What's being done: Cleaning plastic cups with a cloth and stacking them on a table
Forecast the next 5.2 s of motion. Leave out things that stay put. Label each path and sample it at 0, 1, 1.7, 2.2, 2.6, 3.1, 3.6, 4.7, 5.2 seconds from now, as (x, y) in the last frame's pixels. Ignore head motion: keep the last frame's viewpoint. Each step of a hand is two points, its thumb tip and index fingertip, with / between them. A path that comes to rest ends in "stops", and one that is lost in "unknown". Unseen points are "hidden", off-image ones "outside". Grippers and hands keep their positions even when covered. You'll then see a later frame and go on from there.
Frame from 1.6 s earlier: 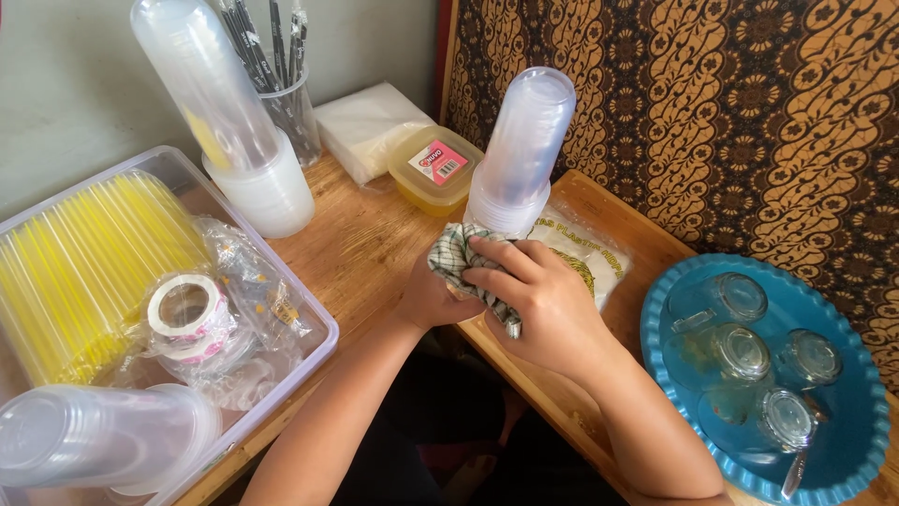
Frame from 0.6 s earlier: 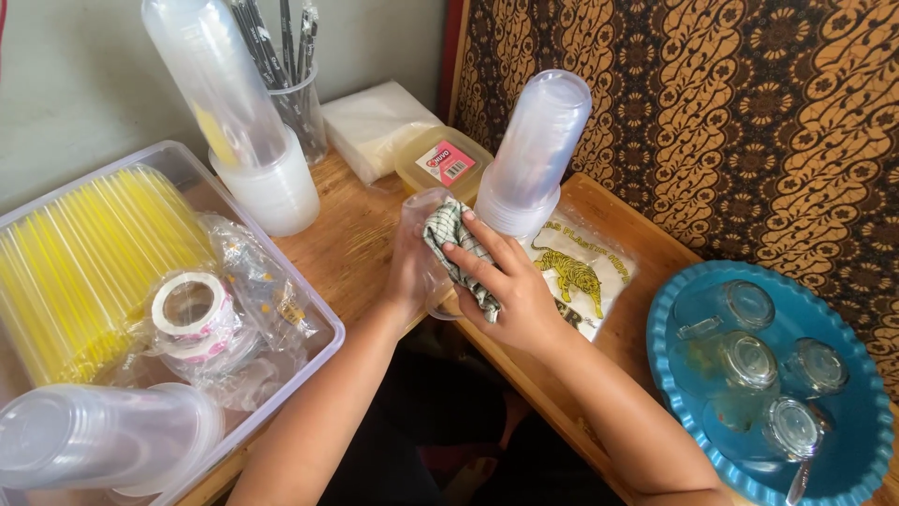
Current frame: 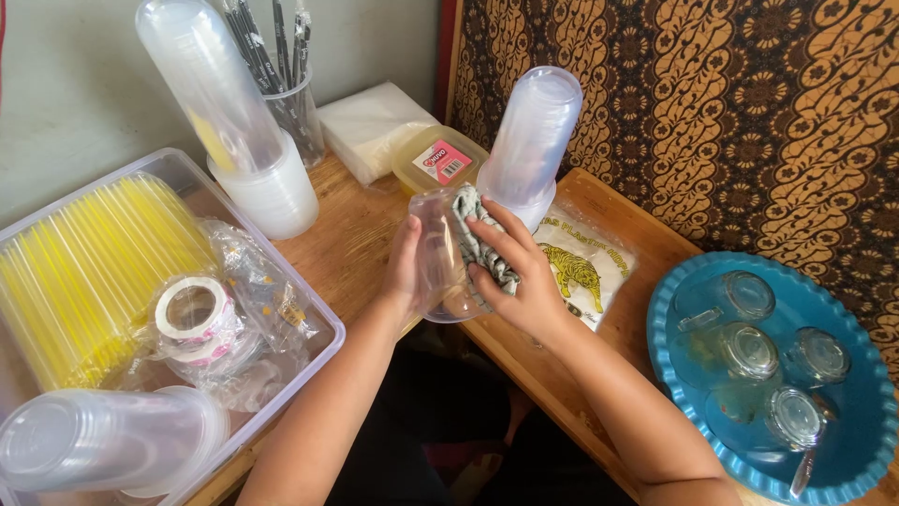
green checked cloth: (483, 239) (469, 243) (464, 244) (447, 252) (476, 243) (461, 251) (460, 247) (486, 250) (447, 255)
left hand: (422, 210)/(450, 208) (436, 233)/(452, 192) (432, 222)/(442, 193) (443, 228)/(449, 200) (428, 215)/(447, 207) (431, 212)/(453, 200) (426, 212)/(449, 199) (418, 216)/(452, 204) (426, 216)/(438, 195)
right hand: (471, 270)/(463, 218) (468, 281)/(457, 235) (460, 281)/(457, 222) (451, 297)/(426, 261) (468, 275)/(460, 221) (456, 291)/(445, 241) (457, 284)/(449, 238) (477, 265)/(481, 219) (448, 289)/(436, 259)

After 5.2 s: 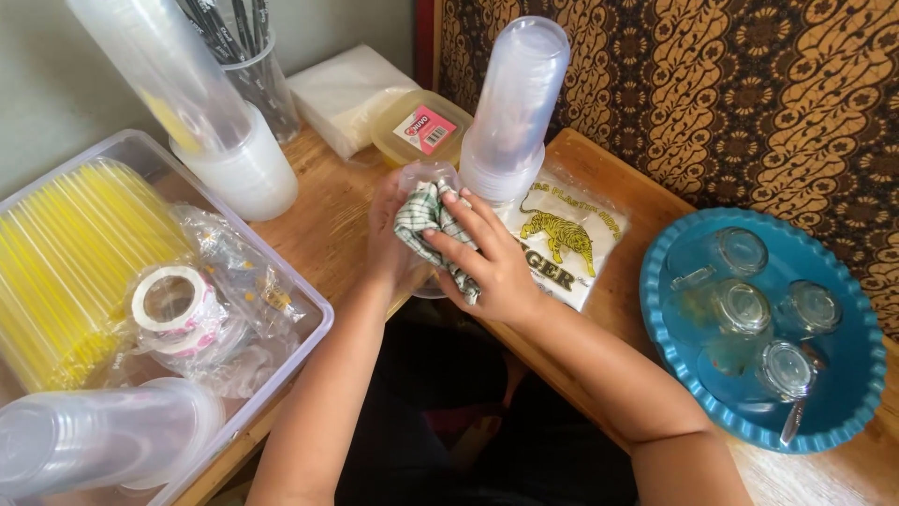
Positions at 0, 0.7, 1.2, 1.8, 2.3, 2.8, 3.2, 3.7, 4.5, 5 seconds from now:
green checked cloth: (431, 229) (442, 221) (460, 222) (445, 225) (461, 224) (450, 228) (452, 225) (466, 222) (470, 237) (431, 266)
clear plastic cup: (427, 228) (423, 227) (421, 240) (421, 231) (426, 243) (424, 238) (427, 242) (425, 244) (392, 222) (377, 215)
left hand: (408, 188)/(419, 165) (412, 194)/(407, 159) (408, 194)/(430, 168) (396, 183)/(422, 174) (411, 207)/(435, 170) (420, 197)/(425, 173) (404, 206)/(442, 168) (412, 220)/(435, 172) (326, 202)/(389, 160) (312, 211)/(346, 168)
right hand: (434, 264)/(420, 235) (441, 257)/(428, 220) (453, 250)/(453, 204) (443, 262)/(435, 221) (454, 256)/(446, 214) (449, 262)/(438, 226) (452, 259)/(440, 221) (463, 252)/(453, 213) (472, 236)/(460, 196) (424, 286)/(416, 249)

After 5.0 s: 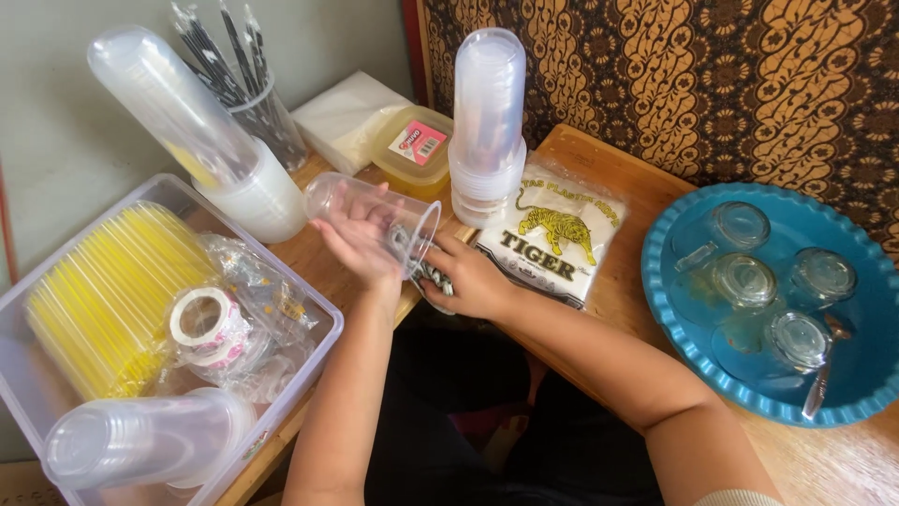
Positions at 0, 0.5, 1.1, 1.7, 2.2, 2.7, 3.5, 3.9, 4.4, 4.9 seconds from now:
green checked cloth: (424, 267) (429, 280) (417, 269) (426, 278) (414, 274) (400, 276) (403, 274) stops
clear plastic cup: (372, 225) (416, 130) (477, 34) (492, 90) stops
clear plastic cup: (124, 441) (124, 441) (124, 441) (124, 441) (124, 441) (124, 441) (124, 435) (99, 444) (64, 443) (211, 363)
left hand: (313, 227)/(341, 186) (430, 212)/(300, 134) (480, 40)/outside (507, 129)/(437, 49) (427, 277)/(412, 233) (158, 487)/outside (165, 431)/outside (141, 436)/outside (107, 437)/outside (262, 385)/(39, 385)
right hand: (420, 286)/(409, 252) (422, 293)/(416, 267) (423, 290)/(405, 261) (422, 289)/(410, 263) (409, 304)/(397, 264) (408, 297)/(394, 268) (412, 290)/(397, 264) stops

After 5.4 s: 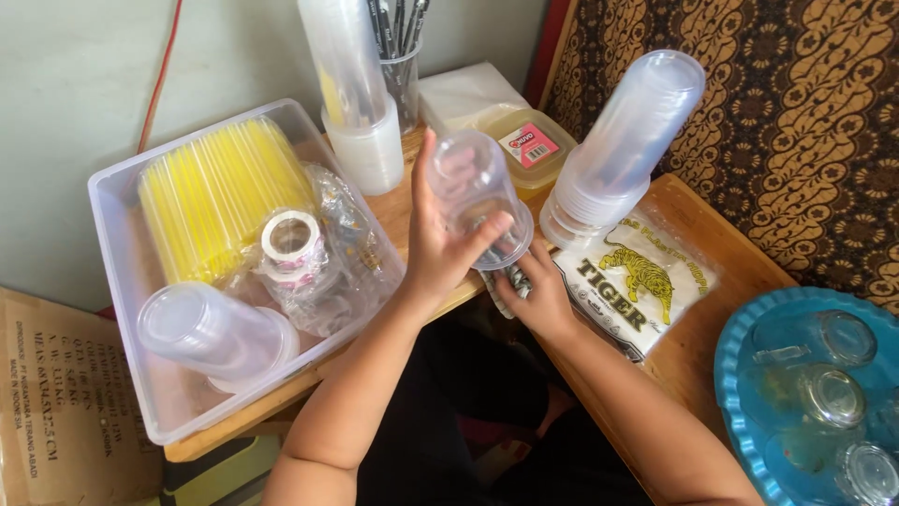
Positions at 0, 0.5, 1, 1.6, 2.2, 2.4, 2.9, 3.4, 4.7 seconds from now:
green checked cloth: (508, 278) (531, 244) (513, 249) (490, 241) (495, 234) (502, 237) (497, 236) (511, 232) (500, 242)
clear plastic cup: (480, 200) (465, 189) (496, 207) (484, 202) (502, 205) (499, 203) (503, 208) (512, 201) (514, 218)
left hand: (508, 223)/(430, 136) (437, 176)/(453, 171) (460, 182)/(482, 170) (436, 182)/(484, 176) (452, 180)/(500, 172) (460, 178)/(497, 173) (474, 183)/(506, 181) (475, 183)/(499, 171) (526, 204)/(521, 180)
right hand: (496, 275)/(497, 246) (527, 252)/(542, 232) (506, 268)/(522, 241) (485, 285)/(490, 244) (498, 287)/(492, 231) (504, 277)/(509, 219) (501, 282)/(500, 222) (517, 269)/(516, 209) (495, 275)/(499, 220)

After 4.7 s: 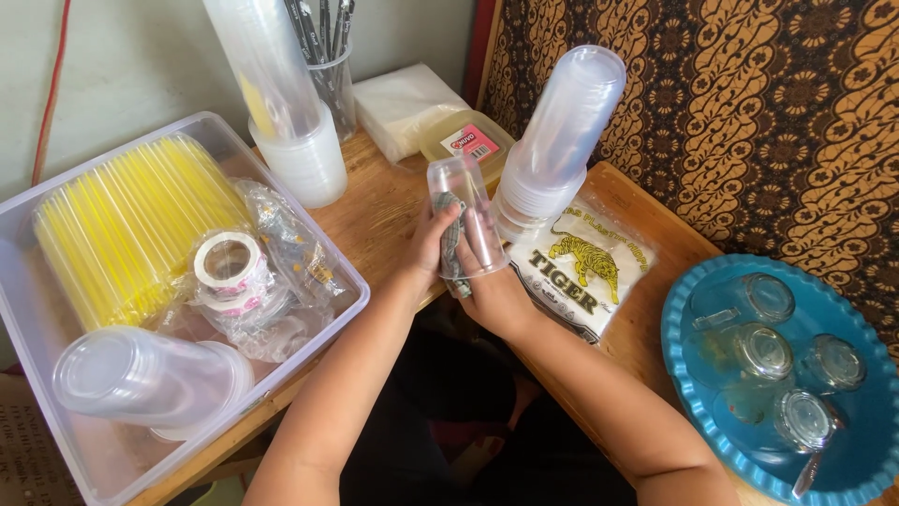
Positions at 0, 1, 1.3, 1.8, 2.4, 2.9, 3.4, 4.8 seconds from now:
green checked cloth: (452, 242) (451, 242) (448, 241) (442, 238) (455, 232) (446, 231) (452, 234) (449, 224)
clear plastic cup: (464, 216) (458, 228) (445, 222) (444, 219) (453, 223) (458, 230) (451, 224) (456, 230)
left hand: (474, 202)/(467, 178) (428, 195)/(446, 186) (403, 191)/(451, 187) (388, 190)/(431, 175) (395, 187)/(441, 170) (427, 194)/(450, 184) (414, 190)/(442, 176) (424, 189)/(436, 177)
right hand: (451, 276)/(449, 220) (466, 281)/(441, 231) (461, 280)/(460, 225) (462, 287)/(446, 234) (466, 260)/(461, 211) (457, 264)/(443, 233) (466, 268)/(462, 223) (454, 261)/(433, 236)

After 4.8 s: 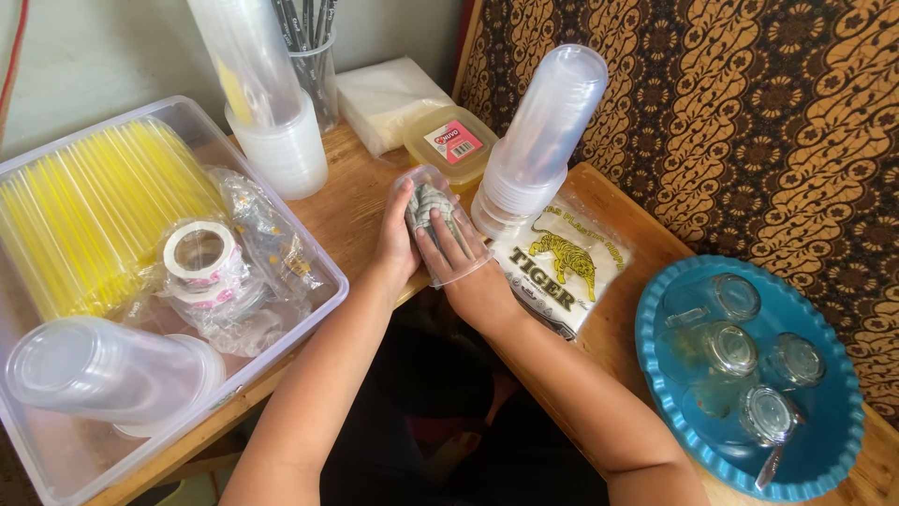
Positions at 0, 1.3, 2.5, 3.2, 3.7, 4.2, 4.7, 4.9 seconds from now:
green checked cloth: (433, 218) (437, 228) (424, 226) (432, 229) (422, 238) (515, 257) (464, 228) (467, 225)
clear plastic cup: (440, 225) (438, 221) (432, 223) (431, 216) (415, 211) (407, 208) (414, 217) (414, 217)
left hand: (407, 182)/(421, 170) (388, 179)/(431, 170) (404, 184)/(425, 173) (401, 185)/(422, 170) (381, 175)/(407, 168) (373, 178)/(400, 165) (379, 181)/(410, 162) (377, 183)/(412, 158)
right hand: (437, 256)/(415, 230) (444, 260)/(443, 199) (427, 275)/(421, 217) (440, 270)/(437, 208) (456, 294)/(413, 249) (565, 276)/(529, 233) (465, 269)/(452, 214) (462, 259)/(458, 208)

